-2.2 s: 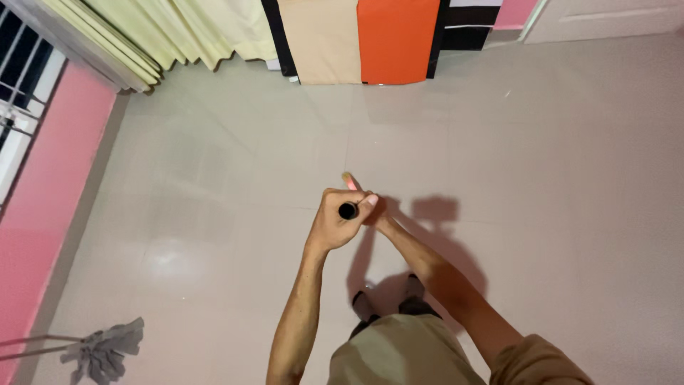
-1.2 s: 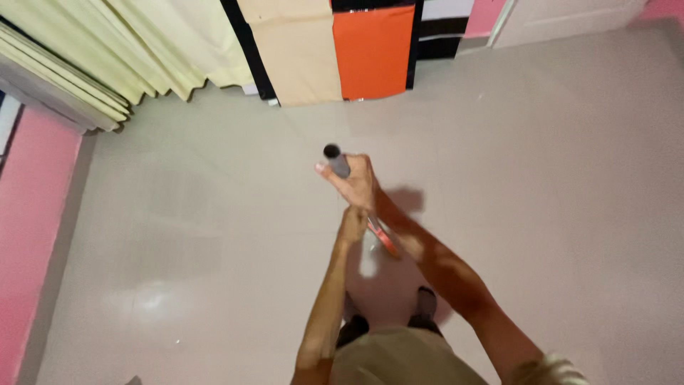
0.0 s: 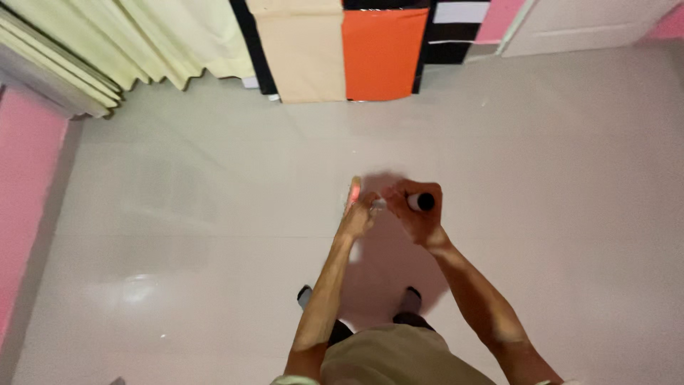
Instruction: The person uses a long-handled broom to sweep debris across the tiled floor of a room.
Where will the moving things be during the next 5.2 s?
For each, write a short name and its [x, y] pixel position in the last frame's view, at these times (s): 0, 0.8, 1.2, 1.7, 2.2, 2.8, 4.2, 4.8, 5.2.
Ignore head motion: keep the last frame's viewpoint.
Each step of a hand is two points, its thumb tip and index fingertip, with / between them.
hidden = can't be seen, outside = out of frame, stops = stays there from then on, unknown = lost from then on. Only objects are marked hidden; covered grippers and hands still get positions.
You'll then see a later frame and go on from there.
long-handled broom with orange head: [379, 204] [293, 234] [308, 222] [244, 234] [259, 229] [212, 206] [182, 187] [196, 193] [207, 177]
left hand: [369, 209]/[376, 196] [295, 233]/[294, 223] [318, 226]/[318, 219] [247, 231]/[249, 224] [270, 235]/[267, 220] [223, 212]/[227, 202] [198, 181]/[201, 187] [210, 194]/[212, 192] [231, 182]/[234, 178]
right hand: [389, 190]/[401, 214] [306, 225]/[316, 237] [296, 214]/[310, 234] [272, 226]/[279, 244] [263, 214]/[273, 233] [217, 200]/[230, 223] [179, 195]/[190, 213] [184, 188]/[191, 203] [166, 179]/[186, 192]

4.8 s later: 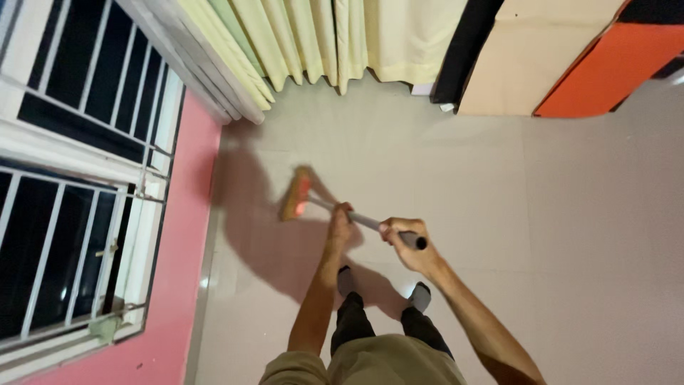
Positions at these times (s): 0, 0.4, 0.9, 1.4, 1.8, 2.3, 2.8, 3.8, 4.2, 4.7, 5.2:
long-handled broom with orange head: [358, 218] [382, 207] [333, 207] [372, 207] [412, 216] [370, 222] [414, 219] [372, 216] [425, 219] [421, 211] [414, 229]
left hand: [349, 211]/[352, 210] [373, 203]/[378, 200] [326, 194]/[327, 201] [363, 203]/[364, 200] [391, 209]/[399, 207] [362, 202]/[363, 206] [402, 210]/[406, 209] [366, 206]/[365, 208] [413, 206]/[414, 216] [403, 203]/[408, 199] [400, 218]/[401, 217]
right hand: [383, 226]/[385, 240] [399, 227]/[414, 242] [366, 217]/[373, 234] [400, 216]/[400, 231] [444, 235]/[448, 248] [403, 248]/[404, 259] [444, 236]/[447, 252] [406, 238]/[407, 252] [467, 234]/[463, 248] [466, 237]/[463, 250] [458, 255]/[450, 258]

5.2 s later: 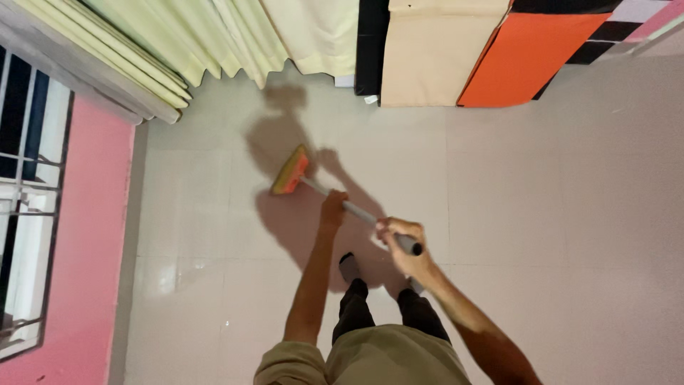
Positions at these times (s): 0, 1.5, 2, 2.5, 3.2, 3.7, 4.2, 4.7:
long-handled broom with orange head: [352, 209] [397, 215] [414, 216] [375, 225] [457, 232] [413, 237] [480, 240] [453, 233]
left hand: [346, 201]/[346, 199] [388, 205]/[390, 202] [403, 205]/[406, 201] [367, 214]/[366, 213] [435, 215]/[436, 213] [399, 220]/[397, 219] [458, 223]/[458, 219] [432, 215]/[434, 212]
right hand: [384, 229]/[377, 232] [433, 230]/[433, 249] [452, 260]/[451, 264] [413, 258]/[409, 261] [511, 281]/[505, 279] [461, 277]/[460, 283] [542, 281]/[535, 286] [516, 282]/[511, 283]

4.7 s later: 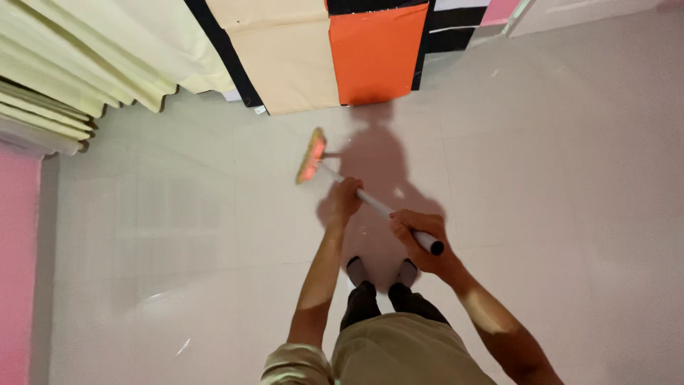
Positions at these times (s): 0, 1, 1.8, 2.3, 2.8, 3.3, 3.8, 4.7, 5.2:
long-handled broom with orange head: [366, 198] [436, 199] [454, 196] [496, 180] [436, 182] [421, 180] [332, 203] [313, 192] [271, 210]
left hand: [361, 191]/[361, 187] [425, 192]/[424, 187] [430, 199]/[433, 194] [471, 171]/[471, 178] [422, 182]/[426, 178] [420, 180]/[417, 178] [332, 200]/[333, 196] [322, 191]/[322, 190] [283, 208]/[279, 205]
right hand: [397, 224]/[394, 226] [470, 234]/[472, 238] [505, 206]/[509, 221] [564, 196]/[561, 200] [481, 196]/[489, 205] [436, 206]/[444, 214] [358, 224]/[360, 234] [327, 209]/[325, 222] [280, 214]/[283, 223]

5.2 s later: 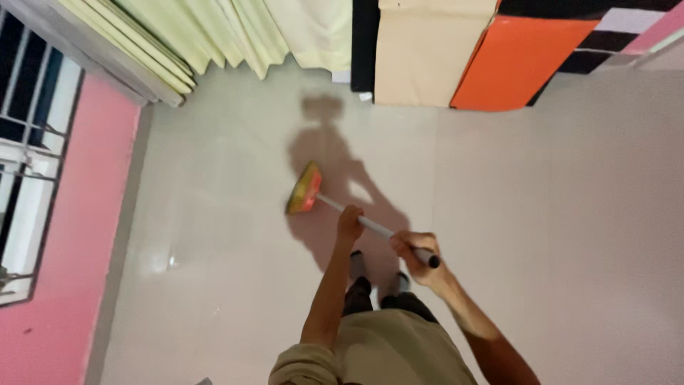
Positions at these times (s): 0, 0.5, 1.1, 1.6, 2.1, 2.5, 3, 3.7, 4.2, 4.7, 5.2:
long-handled broom with orange head: [368, 222] [399, 212] [294, 220] [330, 217] [242, 194] [219, 228] [229, 231] [194, 252] [225, 232] [222, 246] [258, 247]
left hand: [365, 216]/[363, 214] [397, 209]/[399, 207] [299, 210]/[299, 207] [339, 213]/[341, 213] [262, 184]/[259, 185] [239, 222]/[239, 223] [260, 226]/[260, 228] [214, 247]/[213, 246] [259, 226]/[257, 230] [242, 239]/[244, 238] [286, 241]/[286, 239]
right hand: [399, 240]/[399, 249] [413, 237]/[431, 258] [308, 237]/[308, 246] [327, 231]/[332, 246] [226, 213]/[240, 230] [207, 237]/[207, 244] [176, 253]/[192, 267] [183, 261]/[185, 273] [172, 267]/[188, 278] [201, 264]/[204, 272] [222, 270]/[233, 283]

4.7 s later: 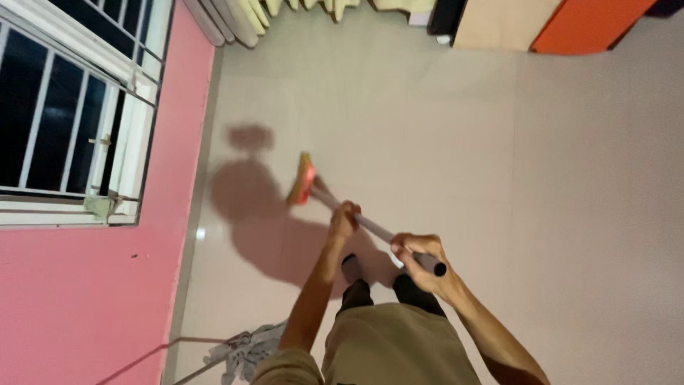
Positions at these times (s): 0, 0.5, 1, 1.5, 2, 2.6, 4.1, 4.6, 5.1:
long-handled broom with orange head: [366, 222] [411, 224] [397, 219] [444, 232] [465, 209] [478, 240] [569, 261] [548, 246] [553, 276]
left hand: [357, 214]/[359, 213] [405, 217]/[406, 215] [381, 211]/[384, 209] [427, 225]/[429, 224] [440, 201]/[443, 201] [454, 236]/[458, 232] [532, 246]/[531, 242] [500, 225]/[502, 224] [516, 258]/[517, 255]
right hand: [396, 242]/[398, 251] [439, 251]/[452, 264] [443, 259]/[458, 274] [492, 257]/[496, 271] [525, 255]/[548, 272] [543, 265]/[546, 277] [657, 311]/[661, 322] [670, 321]/[671, 329] [650, 325]/[655, 335]

